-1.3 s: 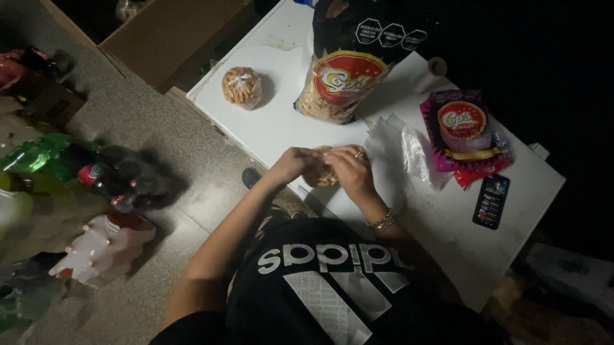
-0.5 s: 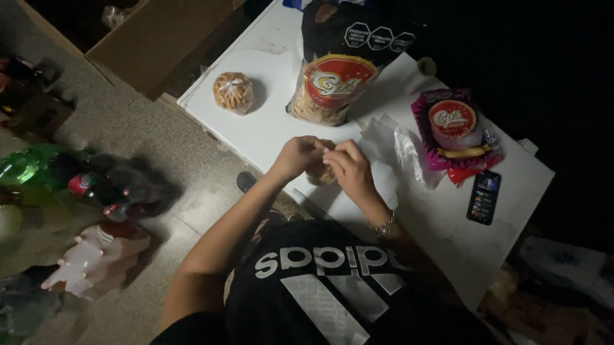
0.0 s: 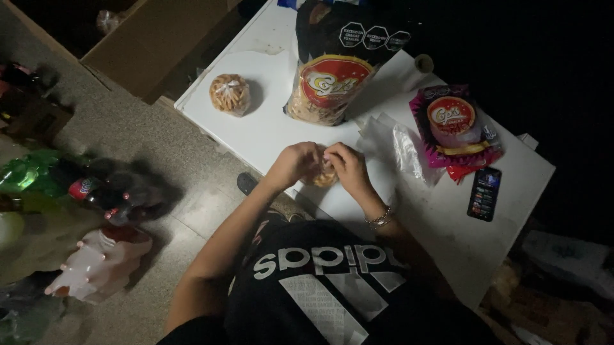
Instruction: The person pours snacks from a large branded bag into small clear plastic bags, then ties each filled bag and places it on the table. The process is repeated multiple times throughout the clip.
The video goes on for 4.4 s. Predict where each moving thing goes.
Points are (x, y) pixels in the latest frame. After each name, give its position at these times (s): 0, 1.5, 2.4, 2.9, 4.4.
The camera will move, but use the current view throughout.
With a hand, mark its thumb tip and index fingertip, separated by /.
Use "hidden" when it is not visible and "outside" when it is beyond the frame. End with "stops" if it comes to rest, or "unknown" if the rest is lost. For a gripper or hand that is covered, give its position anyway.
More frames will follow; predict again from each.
small clear plastic snack bag: (321, 168) (313, 166) (322, 170) (266, 106) (249, 59)
left hand: (319, 162)/(318, 160) (319, 158)/(320, 158) (320, 174)/(316, 161) (281, 119)/(266, 102) (301, 183)/(306, 166)
right hand: (328, 154)/(327, 153) (316, 164)/(322, 156) (330, 176)/(335, 177) (372, 183)/(368, 186) (415, 170)/(420, 171)

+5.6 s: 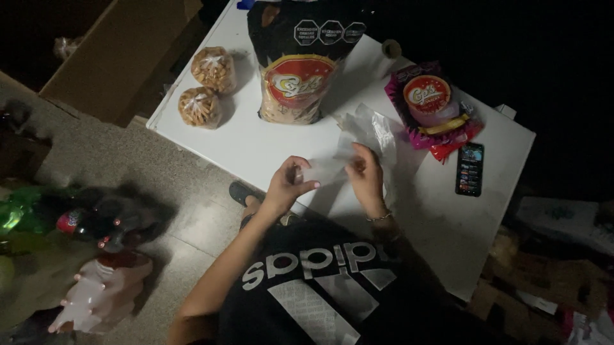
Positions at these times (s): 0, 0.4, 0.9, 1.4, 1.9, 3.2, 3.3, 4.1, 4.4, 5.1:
small clear plastic snack bag: (328, 171) (315, 170) (299, 167) (308, 166) (310, 197) (301, 156) (293, 160) (276, 155) (261, 153) (297, 161)
large black and red Cop's snack bag: (300, 67) (300, 67) (300, 67) (300, 67) (300, 67) (300, 67) (300, 67) (304, 70) (314, 76) (373, 150)
left hand: (315, 180)/(307, 166) (300, 171)/(301, 157) (277, 171)/(272, 148) (285, 178)/(291, 171) (285, 182)/(279, 211) (283, 171)/(284, 171) (277, 169)/(279, 168) (249, 173)/(256, 170) (245, 179)/(246, 168) (291, 180)/(283, 149)
right hand: (346, 165)/(349, 148) (330, 167)/(326, 153) (318, 166)/(316, 155) (316, 163)/(319, 131) (341, 170)/(332, 174) (307, 167)/(305, 168) (307, 165)/(309, 166) (299, 104)/(305, 98) (299, 110)/(314, 94) (413, 179)/(431, 145)

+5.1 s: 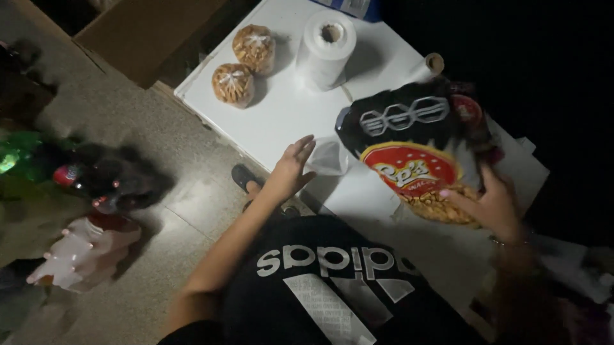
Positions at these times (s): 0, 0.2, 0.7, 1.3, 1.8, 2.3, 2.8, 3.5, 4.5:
large black and red Cop's snack bag: (411, 159) (404, 168) (399, 178) stops
left hand: (315, 174)/(314, 141) (322, 174)/(322, 138) (326, 177)/(327, 140) (328, 175)/(327, 140) (328, 175)/(327, 140) (325, 144)/(331, 134) (347, 135)/(341, 130) (342, 139)/(336, 135) (366, 179)/(376, 180)
right hand: (443, 195)/(465, 165) (441, 202)/(462, 163) (442, 203)/(454, 159) (446, 201)/(456, 165) (446, 205)/(454, 168) (446, 206)/(454, 169) (447, 206)/(457, 168) (442, 206)/(449, 165) (439, 204)/(449, 165)

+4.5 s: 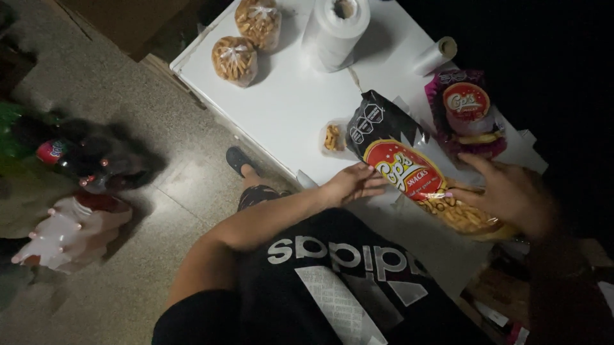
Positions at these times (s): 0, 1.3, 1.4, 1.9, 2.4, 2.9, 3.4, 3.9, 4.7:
small clear plastic snack bag: (334, 138) (334, 138) (334, 138) (334, 138) (334, 138) (334, 138) (337, 139) (347, 137) (354, 127)
large black and red Cop's snack bag: (413, 168) (415, 165) (416, 166) (416, 169) (419, 167) (418, 166) (415, 173) (423, 173) (441, 173)
left hand: (373, 167)/(383, 169) (358, 147)/(376, 153) (356, 146)/(376, 149) (359, 146)/(376, 152) (376, 162)/(389, 160) (378, 177)/(388, 170) (325, 125)/(325, 118) (337, 146)/(343, 139) (345, 148)/(364, 134)
right hand: (451, 195)/(462, 155) (454, 194)/(464, 152) (455, 195)/(466, 152) (451, 193)/(464, 155) (455, 191)/(468, 154) (455, 191)/(469, 159) (453, 202)/(473, 175) (461, 203)/(481, 179) (485, 210)/(506, 180)

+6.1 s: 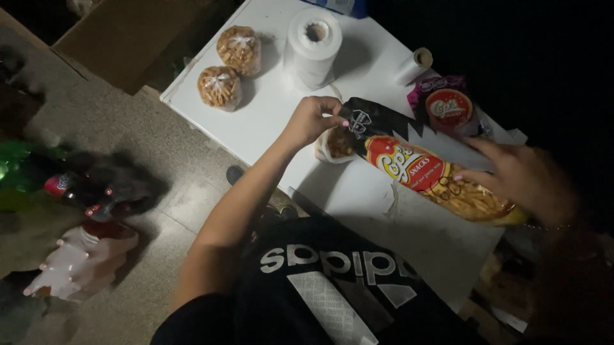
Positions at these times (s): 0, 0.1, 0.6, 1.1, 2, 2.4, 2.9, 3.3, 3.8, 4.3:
left hand: (350, 121)/(329, 121) (348, 122)/(331, 122) (348, 122)/(331, 121) (348, 123)/(325, 122) (350, 119)/(326, 119) (350, 123)/(325, 120) (350, 120)/(326, 121) (353, 122)/(327, 122) (355, 127)/(338, 126) (378, 128)/(370, 125)
right hand: (459, 179)/(469, 140) (459, 178)/(468, 140) (464, 165)/(467, 136) (462, 159)/(465, 147) (471, 166)/(475, 156) (474, 171)/(469, 165) (475, 172)/(471, 167) (473, 175)/(471, 168) (477, 179)/(473, 175) (473, 187)/(468, 193)

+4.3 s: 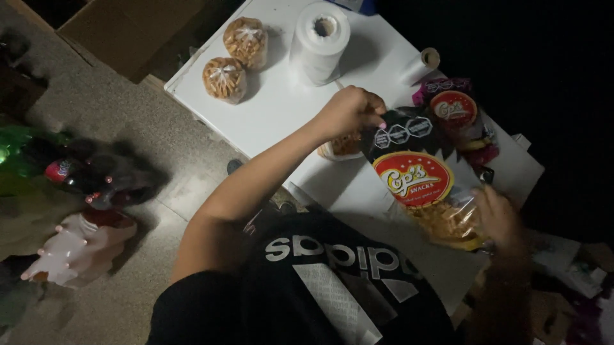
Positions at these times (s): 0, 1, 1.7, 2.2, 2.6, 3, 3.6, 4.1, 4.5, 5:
small clear plastic snack bag: (341, 148) (341, 148) (341, 148) (346, 138) (325, 153) (322, 156) (315, 175) (327, 192) (329, 187) (338, 203)
large black and red Cop's snack bag: (419, 176) (461, 62) (345, 51) stops
left hand: (387, 127)/(379, 124) (553, 46)/(570, 24) (356, 96)/(362, 91) (357, 134)/(354, 134) (313, 169)/(316, 163) (303, 164)/(296, 163) (293, 190)/(288, 187) (319, 187)/(313, 193) (324, 192)/(323, 193) (338, 202)/(335, 203)
right hand: (478, 191)/(472, 198) (450, 105)/(464, 90) (399, 121)/(392, 117) (386, 134)/(379, 130) (339, 183)/(338, 161) (366, 169)/(358, 168) (326, 187)/(339, 169) (336, 219)/(332, 211) (328, 197)/(331, 189) (340, 187)/(334, 188)

